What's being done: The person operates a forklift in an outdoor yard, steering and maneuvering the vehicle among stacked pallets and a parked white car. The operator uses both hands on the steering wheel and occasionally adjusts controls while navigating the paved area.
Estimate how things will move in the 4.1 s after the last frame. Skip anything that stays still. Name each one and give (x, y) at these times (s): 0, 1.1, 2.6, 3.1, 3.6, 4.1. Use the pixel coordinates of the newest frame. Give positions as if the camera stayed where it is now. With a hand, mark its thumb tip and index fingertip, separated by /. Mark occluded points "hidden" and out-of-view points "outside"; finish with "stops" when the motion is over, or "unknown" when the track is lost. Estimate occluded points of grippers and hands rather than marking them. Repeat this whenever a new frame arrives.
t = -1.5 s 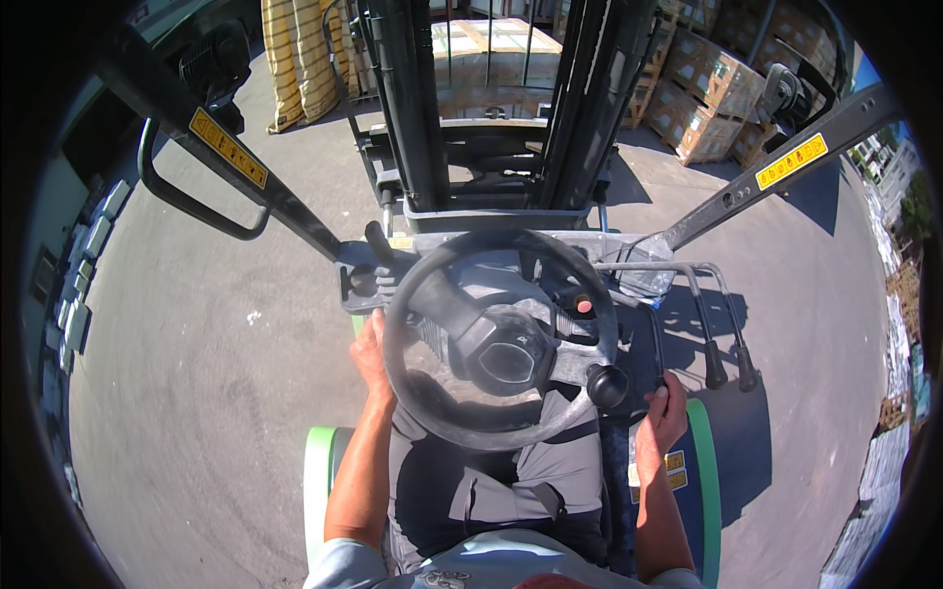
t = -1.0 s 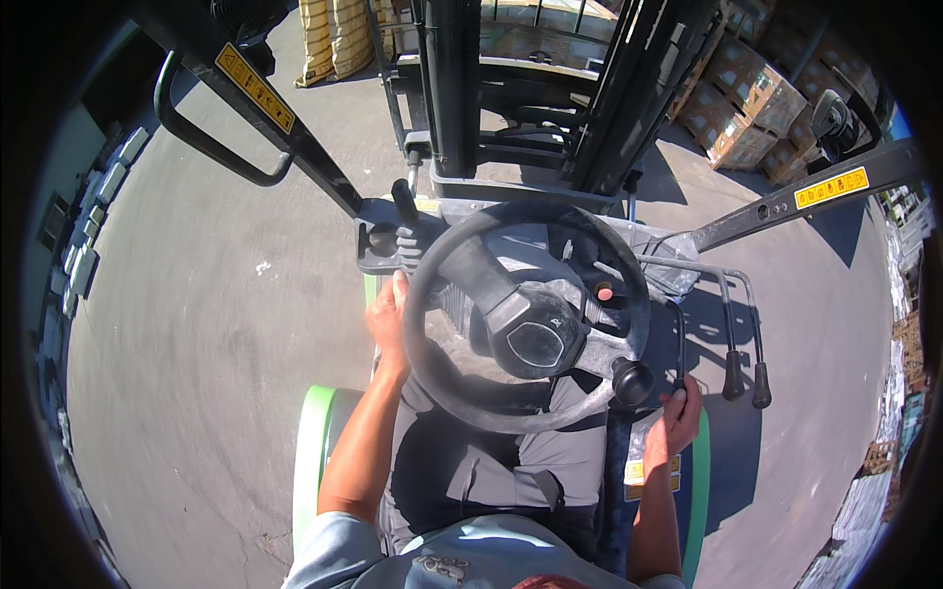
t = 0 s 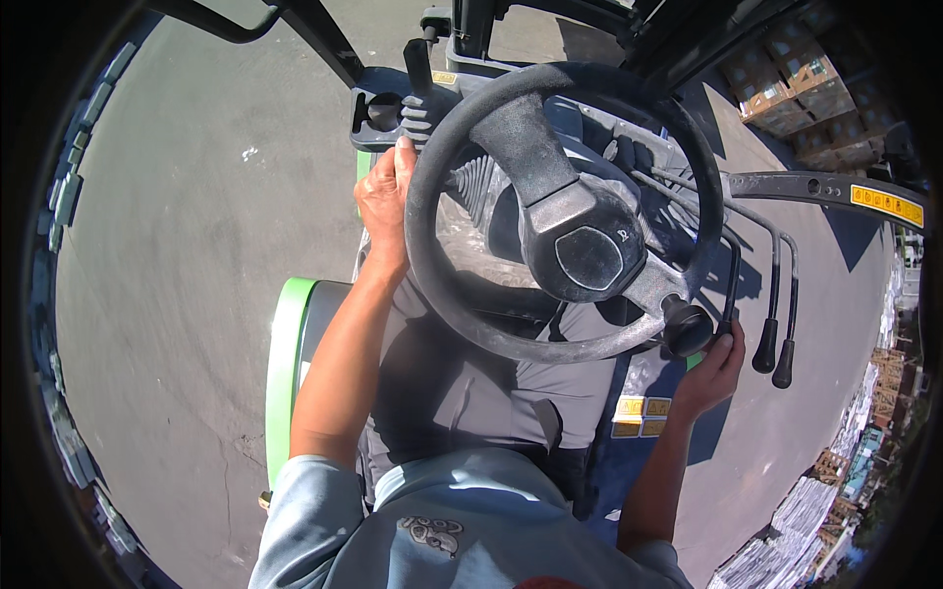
black steering wheel with spinner knob: (566, 218) (566, 218) (530, 206) (547, 218) (546, 217) (550, 229)
short hydraulic lever with black grip: (722, 339) (750, 321) stops
green and black forklift: (538, 155) (543, 146) (600, 164) (592, 157) (588, 164) (600, 176)
left hand: (405, 141)/(410, 169) (404, 144)/(407, 170) (389, 130)/(386, 147) (391, 135)/(402, 150) (387, 144)/(397, 158) (397, 149)/(401, 148)
right hand: (729, 337)/(735, 319) (727, 321)/(736, 300) (400, 326)/(413, 313) (454, 354)/(466, 352) (409, 322)/(421, 313) (550, 69)/(560, 85)

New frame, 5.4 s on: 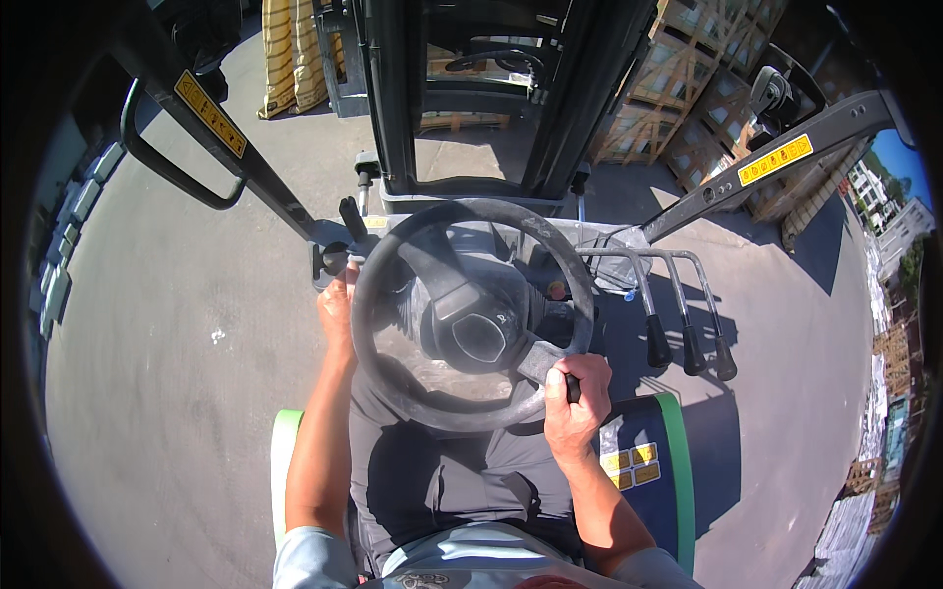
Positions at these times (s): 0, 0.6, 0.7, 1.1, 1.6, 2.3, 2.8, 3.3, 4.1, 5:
black steering wheel with spinner knob: (473, 317) (480, 313) (481, 313) (478, 312) (473, 313) (483, 316) (483, 316) (483, 316) (483, 316) (495, 311)
short hydraulic lever with black grip: (657, 343) (657, 343) (657, 343) (657, 343) (657, 343) (656, 347) (674, 279) (678, 275) (659, 330) (659, 330)
left hand: (348, 263)/(361, 284) (349, 264)/(364, 290) (351, 264)/(362, 289) (354, 268)/(361, 285) (348, 275)/(358, 289) (357, 274)/(367, 290) (361, 275)/(365, 287) (357, 273)/(363, 287) (364, 275)/(372, 292) (374, 270)/(378, 293)
right hand: (549, 372)/(559, 369) (520, 401)/(529, 399) (501, 412)/(511, 409) (458, 425)/(465, 423) (418, 422)/(425, 421) (647, 343)/(651, 338) (666, 259)/(671, 257) (670, 255)/(674, 251) (544, 378)/(553, 356) (366, 358)/(365, 354)

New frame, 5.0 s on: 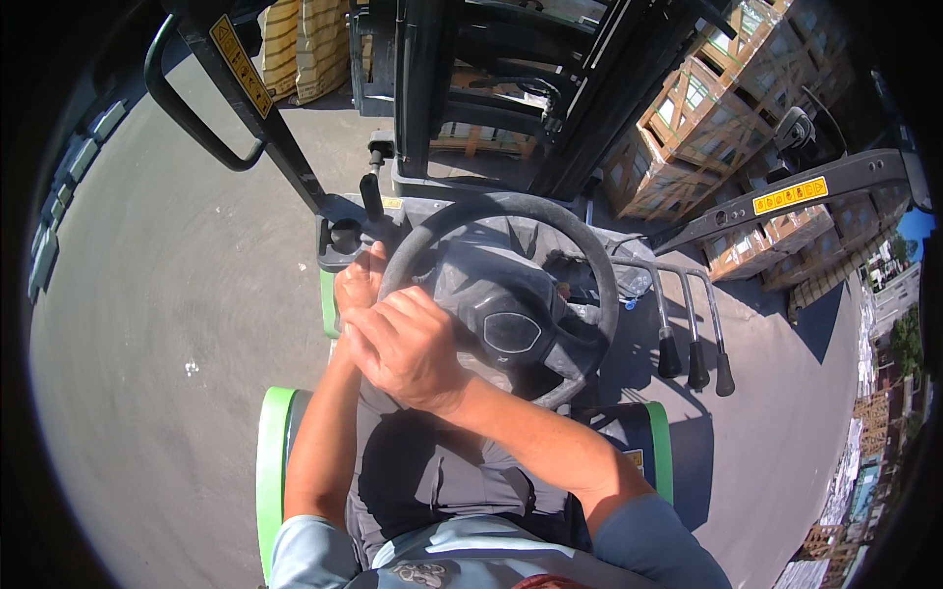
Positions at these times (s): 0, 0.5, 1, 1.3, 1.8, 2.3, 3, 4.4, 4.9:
black steering wheel with spinner knob: (501, 311) (488, 307) (492, 306) (496, 309) (496, 309) (496, 309) (496, 309) (523, 312) (503, 312)
short hydraulic lever with black grip: (667, 358) (667, 358) (667, 358) (667, 358) (669, 347) (683, 317) (688, 298) (664, 345) (664, 345)
green and black forklift: (486, 250) (515, 258) (515, 251) (496, 251) (493, 250) (495, 252) (498, 255) (399, 280) (420, 260)
left hand: (383, 247)/(383, 272) (361, 265)/(369, 288) (363, 260)/(376, 281) (364, 246)/(374, 268) (370, 247)/(369, 270) (367, 244)/(373, 263) (349, 251)/(358, 256) (413, 241)/(413, 259) (408, 246)/(407, 267)
right hand: (357, 327)/(358, 321) (346, 319)/(355, 302) (346, 316)/(355, 301) (437, 350)/(447, 321) (665, 335)/(668, 327) (681, 300)/(683, 295) (684, 276)/(685, 271) (498, 364)/(503, 329) (426, 357)/(430, 307)

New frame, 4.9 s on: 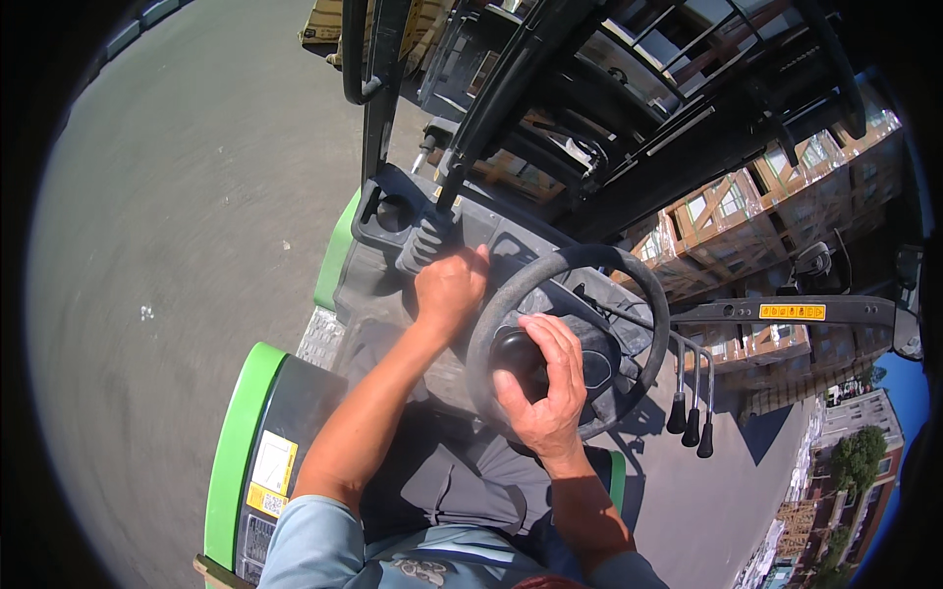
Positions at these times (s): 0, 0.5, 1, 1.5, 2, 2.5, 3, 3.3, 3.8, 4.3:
black steering wheel with spinner knob: (569, 348) (572, 350) (566, 346) (561, 339) (552, 340) (543, 337) (560, 341) (550, 337) stops
green and black forklift: (508, 272) (508, 266) (531, 262) (552, 275) (563, 278) stops
left hand: (485, 251)/(471, 270) (481, 252)/(467, 269) (469, 247)/(453, 265) (455, 242)/(442, 259) (448, 239)/(440, 255) (448, 235)/(434, 258) (434, 246)/(433, 250) (440, 282)/(432, 282) (423, 276)/(428, 290) (427, 277)/(427, 292)
right hand: (500, 372)/(532, 327) (468, 387)/(486, 374) (476, 389)/(491, 368) (454, 365)/(463, 357) (630, 271)/(637, 275) (499, 422)/(512, 422) (538, 243)/(549, 249) (461, 310)/(477, 308) (602, 397)/(612, 395) (455, 371)/(467, 362)

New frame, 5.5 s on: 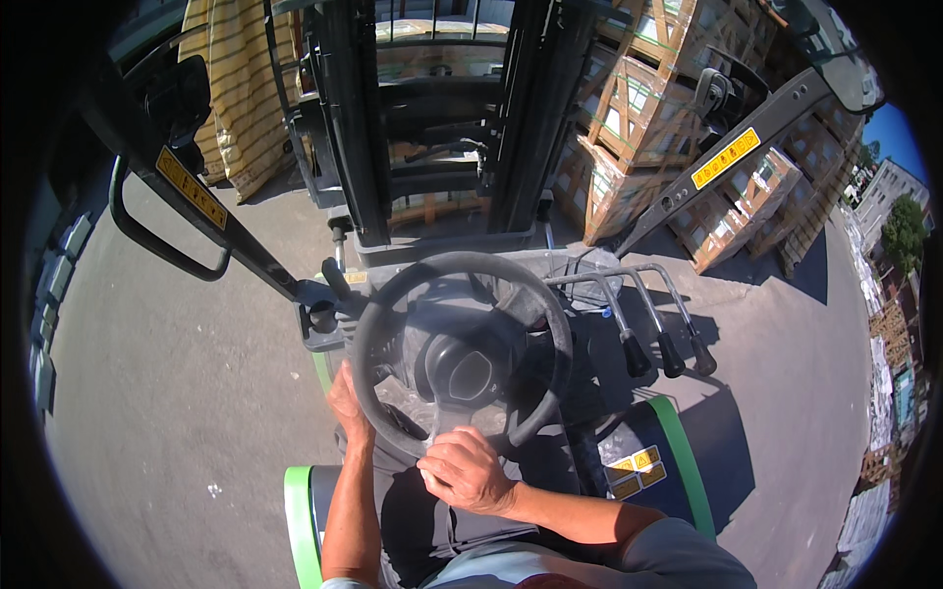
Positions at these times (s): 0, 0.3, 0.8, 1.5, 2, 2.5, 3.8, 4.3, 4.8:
long hydraulic lever with black grip: (701, 355) (701, 355) (701, 355) (701, 355) (701, 355) (701, 355) (701, 355) (701, 355) (720, 343)
green and black forklift: (449, 302) (447, 303) (441, 303) (446, 300) (449, 301) (451, 304) (368, 334) (395, 326) (398, 329)
left hand: (343, 364)/(362, 374) (338, 347)/(353, 359) (338, 345)/(346, 355) (340, 319)/(345, 334) (341, 320)/(345, 333) (341, 317)/(348, 339) (371, 318)/(375, 333) stops
right hand: (425, 470)/(422, 461) (432, 471)/(430, 464) (341, 417)/(341, 403) (377, 441)/(381, 437) (531, 296)/(537, 297) (443, 460)/(449, 457) (482, 457)/(482, 453) (640, 374)/(649, 357) (727, 338)/(721, 337)

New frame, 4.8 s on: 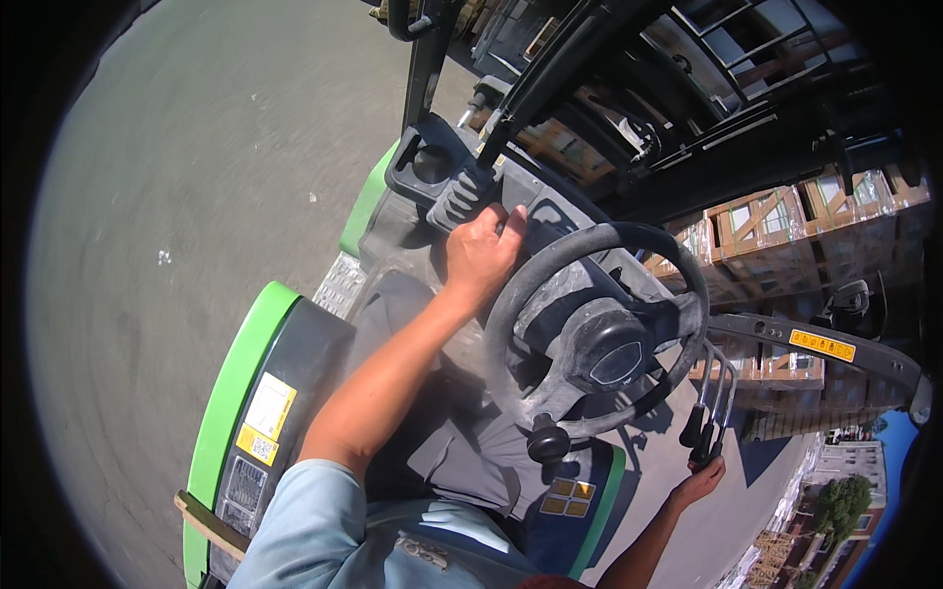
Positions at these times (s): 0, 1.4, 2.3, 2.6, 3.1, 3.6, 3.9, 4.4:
long hydraulic lever with black grip: (713, 458) (761, 415) (717, 453) (710, 461) stops
green and black forklift: (542, 250) (542, 242) (568, 250) (580, 262) (573, 278) (552, 255) (554, 260) (564, 260)
left hand: (522, 212)/(506, 229) (528, 213)/(509, 233) (501, 210)/(492, 217) (468, 200)/(462, 198) (445, 153)/(420, 191) (468, 144)/(441, 180) (456, 152)/(429, 185) (432, 168)/(415, 192)
right hand: (721, 459)/(715, 454) (773, 414)/(762, 413) (726, 452)/(714, 448) (695, 456)/(701, 451) (559, 487)/(568, 488) (545, 493)/(560, 493) (547, 493)/(561, 493) (596, 479)/(608, 477)

